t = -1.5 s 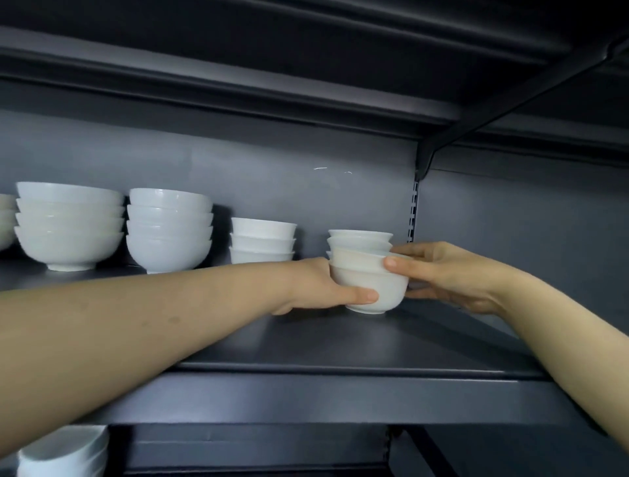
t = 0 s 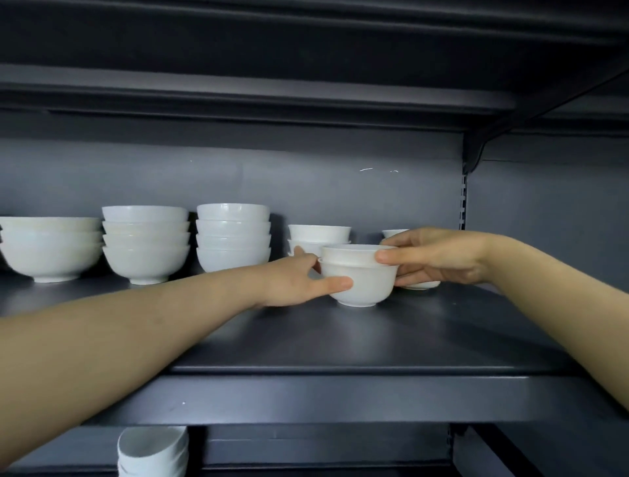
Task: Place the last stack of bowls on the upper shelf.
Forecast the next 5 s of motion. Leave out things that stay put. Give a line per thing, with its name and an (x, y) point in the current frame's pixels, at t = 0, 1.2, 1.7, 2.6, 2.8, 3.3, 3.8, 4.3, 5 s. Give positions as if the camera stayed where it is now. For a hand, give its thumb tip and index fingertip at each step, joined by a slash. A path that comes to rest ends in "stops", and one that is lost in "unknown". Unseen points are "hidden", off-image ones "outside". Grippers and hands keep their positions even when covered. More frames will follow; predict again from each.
short stack of two white bowls: (359, 275) (323, 268) stops
tall stack of three white bowls: (152, 456) (152, 456) (152, 456) (152, 456) (152, 456) (150, 457) outside outside outside
left hand: (352, 282)/(330, 261) (305, 290)/(289, 279) outside outside outside outside/(140, 454) outside outside outside
right hand: (378, 260)/(369, 264) (348, 272)/(352, 225) outside/(139, 455) outside outside/(188, 455) (133, 473)/(165, 426) outside outside outside

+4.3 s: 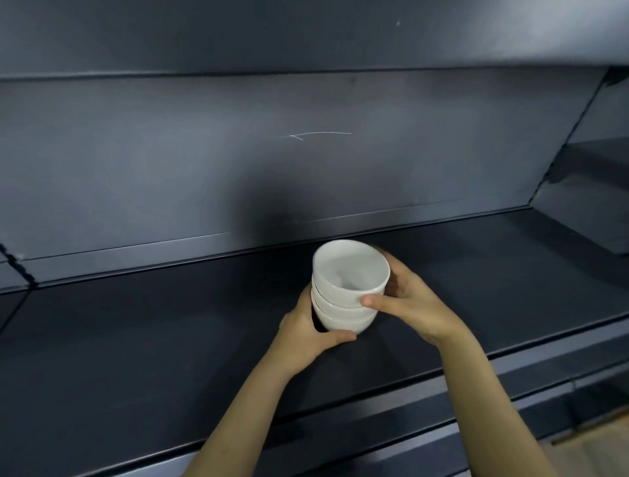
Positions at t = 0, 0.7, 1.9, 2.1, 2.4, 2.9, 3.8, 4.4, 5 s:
tall stack of three white bowls: (349, 286) (388, 292) outside hidden outside outside outside outside outside
left hand: (357, 337)/(328, 274) (387, 358)/(366, 282) outside unknown
right hand: (357, 303)/(359, 251) (407, 316)/(402, 250) unknown

